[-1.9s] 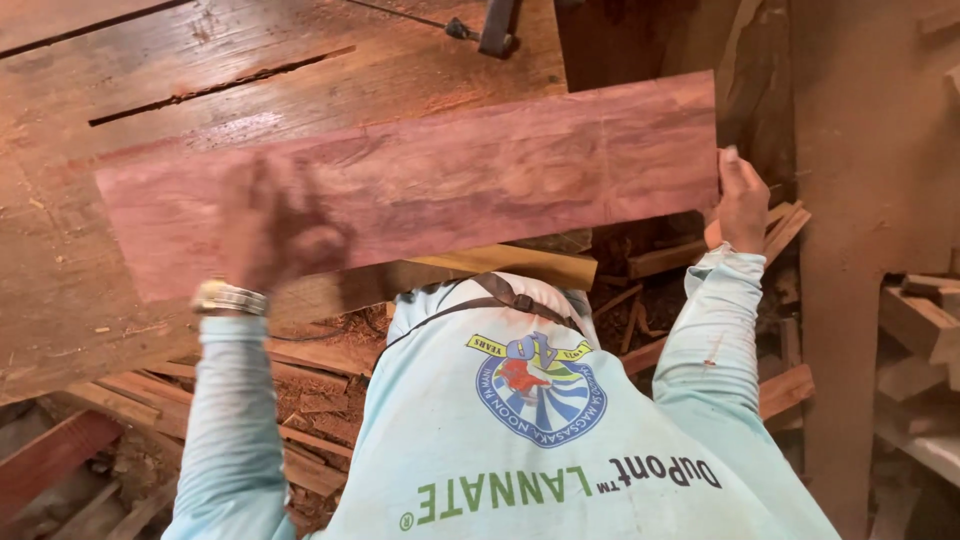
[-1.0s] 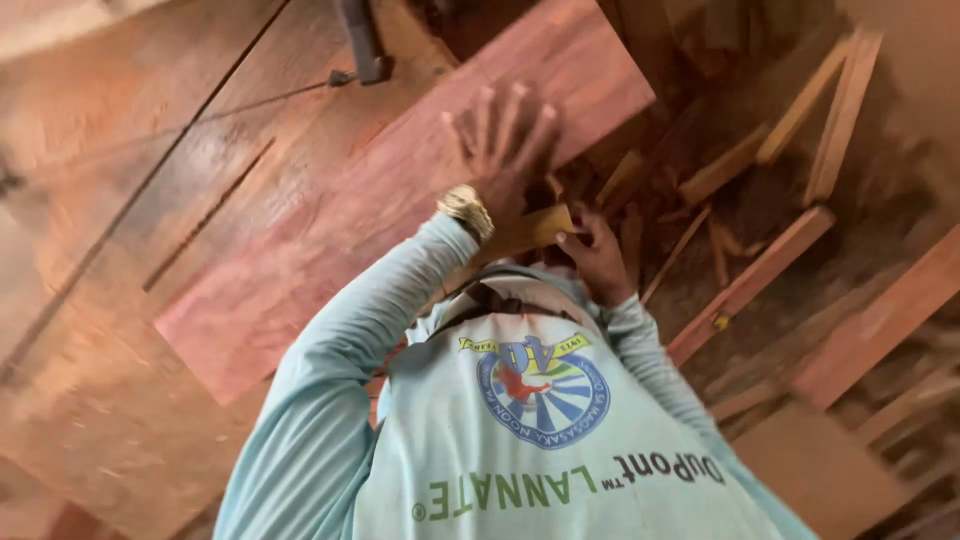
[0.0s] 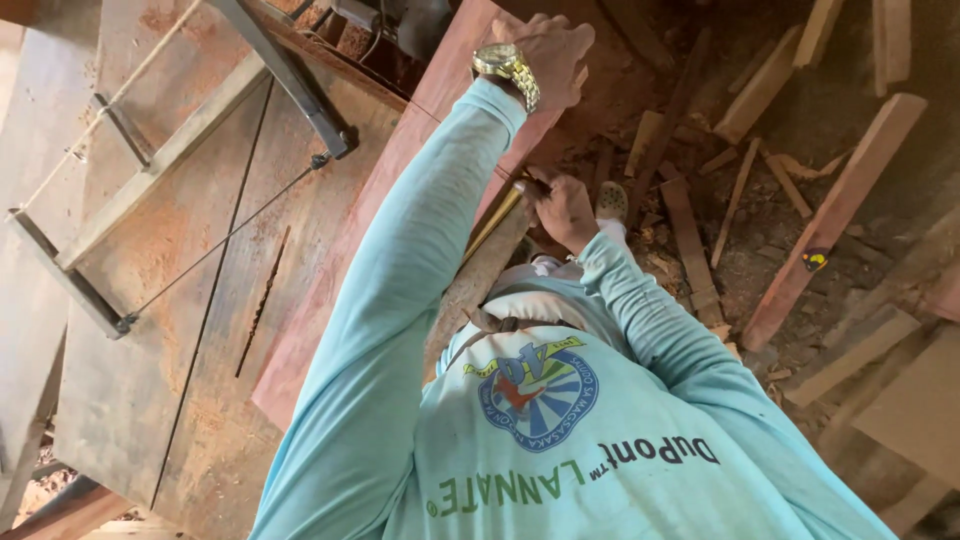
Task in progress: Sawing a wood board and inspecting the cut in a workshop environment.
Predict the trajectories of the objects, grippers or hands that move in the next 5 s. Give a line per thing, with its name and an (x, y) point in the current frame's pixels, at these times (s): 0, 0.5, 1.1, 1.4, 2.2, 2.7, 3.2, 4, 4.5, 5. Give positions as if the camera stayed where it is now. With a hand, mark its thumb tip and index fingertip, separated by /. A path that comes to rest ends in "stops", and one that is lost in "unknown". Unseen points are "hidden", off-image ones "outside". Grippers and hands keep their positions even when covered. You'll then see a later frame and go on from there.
wide reddish wood board: (387, 202) (384, 209) (351, 276) (367, 284) (379, 255) (380, 264) (380, 264) (380, 264) (371, 285) (368, 272)
thin yellow wood strip: (492, 222) (488, 218) hidden hidden (472, 229) stops
wooden frame bow saw: (165, 158) (165, 158) (165, 158) (165, 158) (165, 158) (165, 158) (203, 140) outside (502, 292) (743, 318)
left hand: (574, 75)/(573, 48) (563, 76)/(566, 54) (443, 424)/(461, 427) (522, 418)/(549, 410) (542, 391)/(569, 383) (523, 416)/(545, 412) (535, 453)/(552, 452) (454, 446)/(459, 461) (423, 164)/(400, 150) (437, 132)/(390, 123)
right hand: (525, 185)/(518, 175) (518, 190)/(512, 183) (439, 140)/(454, 122) (473, 40)/outside (461, 27)/outside (357, 74)/(357, 63) (306, 116)/(311, 80) (346, 161)/(387, 176) (746, 200)/(724, 228) (796, 212)/(778, 230)

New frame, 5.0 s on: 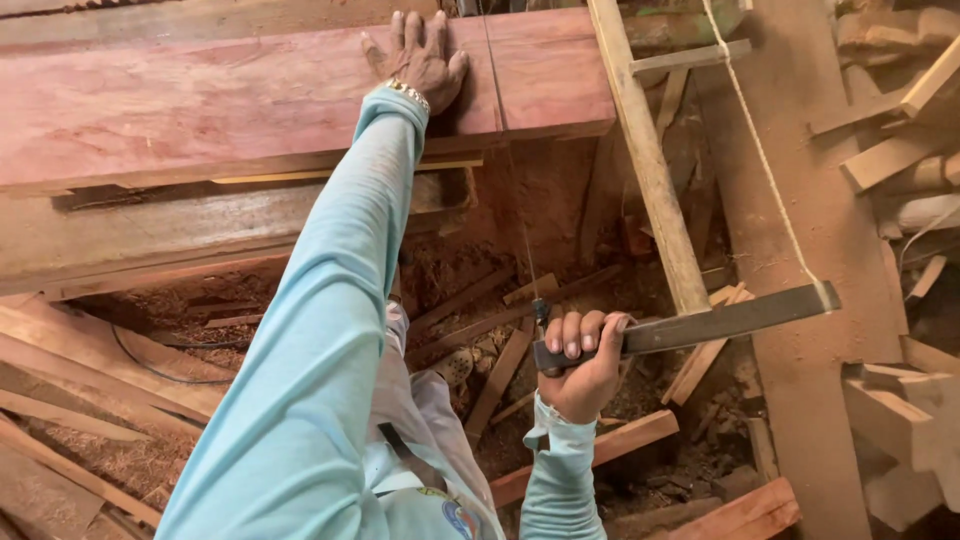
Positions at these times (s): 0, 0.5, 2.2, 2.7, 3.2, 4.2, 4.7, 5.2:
wide reddish wood board: (270, 98) (291, 100) (288, 102) (278, 94) (281, 101) (272, 103) (272, 97) (287, 109)
wooden frame bow saw: (648, 158) (633, 112) (643, 154) (622, 76) (626, 134) (628, 91) (616, 119) (618, 166)
left hand: (461, 55)/(437, 12) (461, 33)/outside (471, 41)/(462, 40) (473, 14)/outside (466, 15)/(456, 11) (470, 37)/(455, 9) (462, 17)/outside (447, 48)/(451, 41)
right hand: (629, 320)/(608, 326) (596, 275)/(605, 260) (598, 305)/(618, 281) (576, 168)/(587, 157) (584, 287)/(593, 276) (573, 186)/(585, 182) (569, 243)/(579, 234) (579, 347)/(585, 339)

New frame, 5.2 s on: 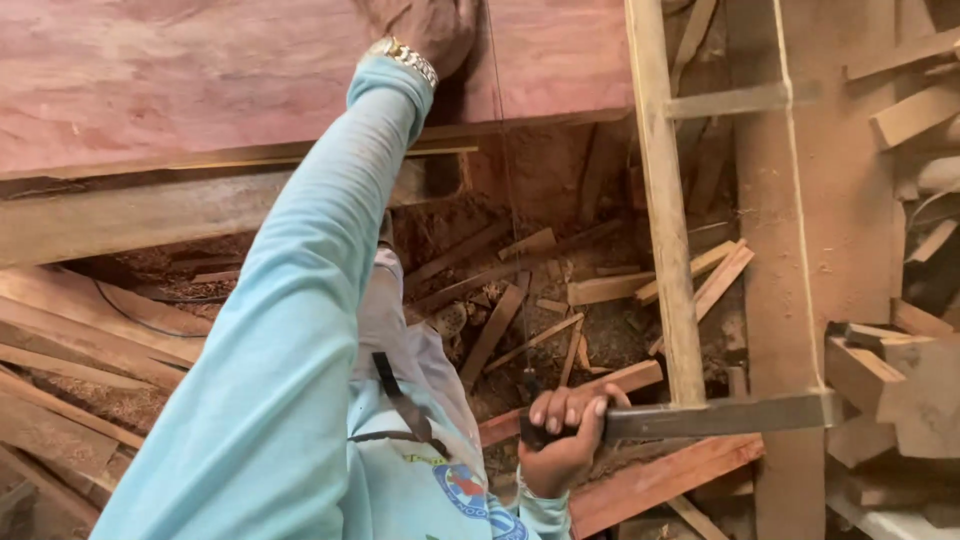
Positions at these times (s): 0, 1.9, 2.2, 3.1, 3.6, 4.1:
wide reddish wood board: (270, 67) (256, 68) (243, 62) (272, 65) (229, 41) (265, 55)
wooden frame bow saw: (662, 187) (674, 169) (663, 130) outside outside outside
left hand: (462, 6)/outside outside outside outside outside outside
right hand: (601, 389)/(608, 380) (607, 348)/(618, 336) (595, 282)/(587, 286) (610, 170)/(610, 173) outside outside

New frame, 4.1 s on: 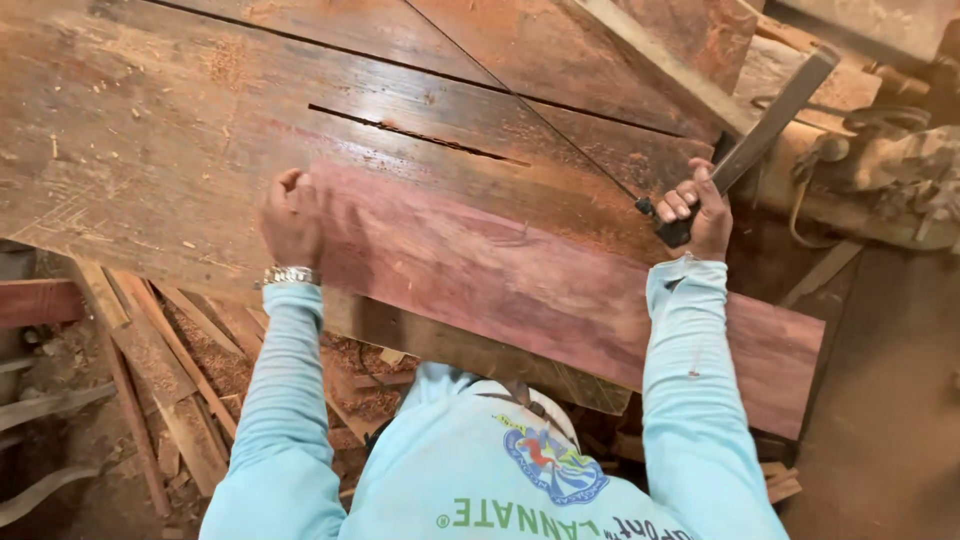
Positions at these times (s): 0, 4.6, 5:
wide reddish wood board: (540, 293) (506, 256) (501, 259)
wooden frame bow saw: (682, 75) (687, 198) (687, 198)
right hand: (712, 171)/(703, 162) (778, 332)/(766, 335) (802, 337)/(835, 325)

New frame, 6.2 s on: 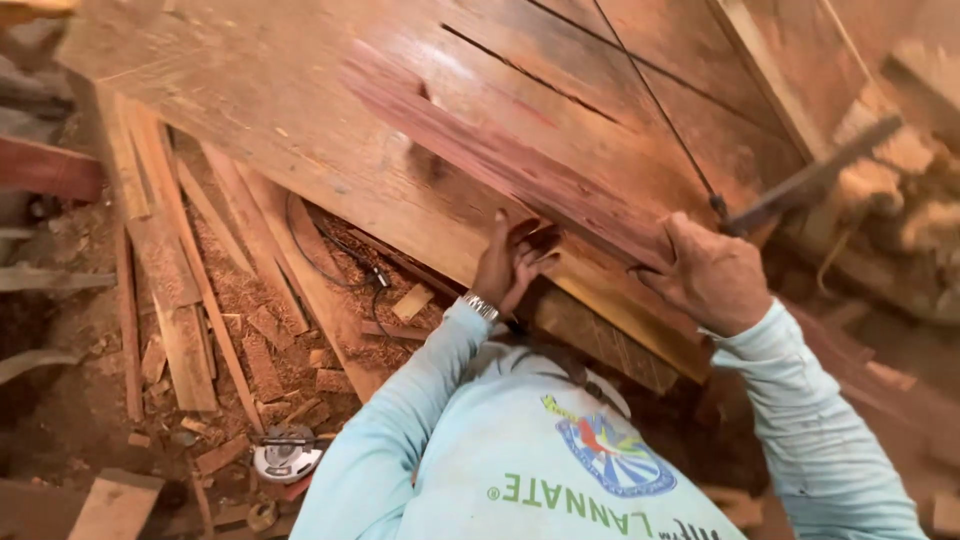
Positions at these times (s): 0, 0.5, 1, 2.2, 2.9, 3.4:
wide reddish wood board: (622, 228) (721, 315) outside (677, 282) (666, 275) (654, 266)
thin yellow wood strip: (622, 315) (622, 315) (622, 315) hidden hidden (666, 361)
left hand: (496, 217)/(535, 223) (666, 332)/(698, 325) outside/(876, 507) (742, 261)/(718, 251) (715, 229)/(681, 213) (615, 165)/(613, 158)
right hand: (635, 274)/(673, 245) (742, 467)/(826, 447) outside (676, 340)/(653, 324) (652, 330)/(624, 337) (758, 412)/(727, 391)

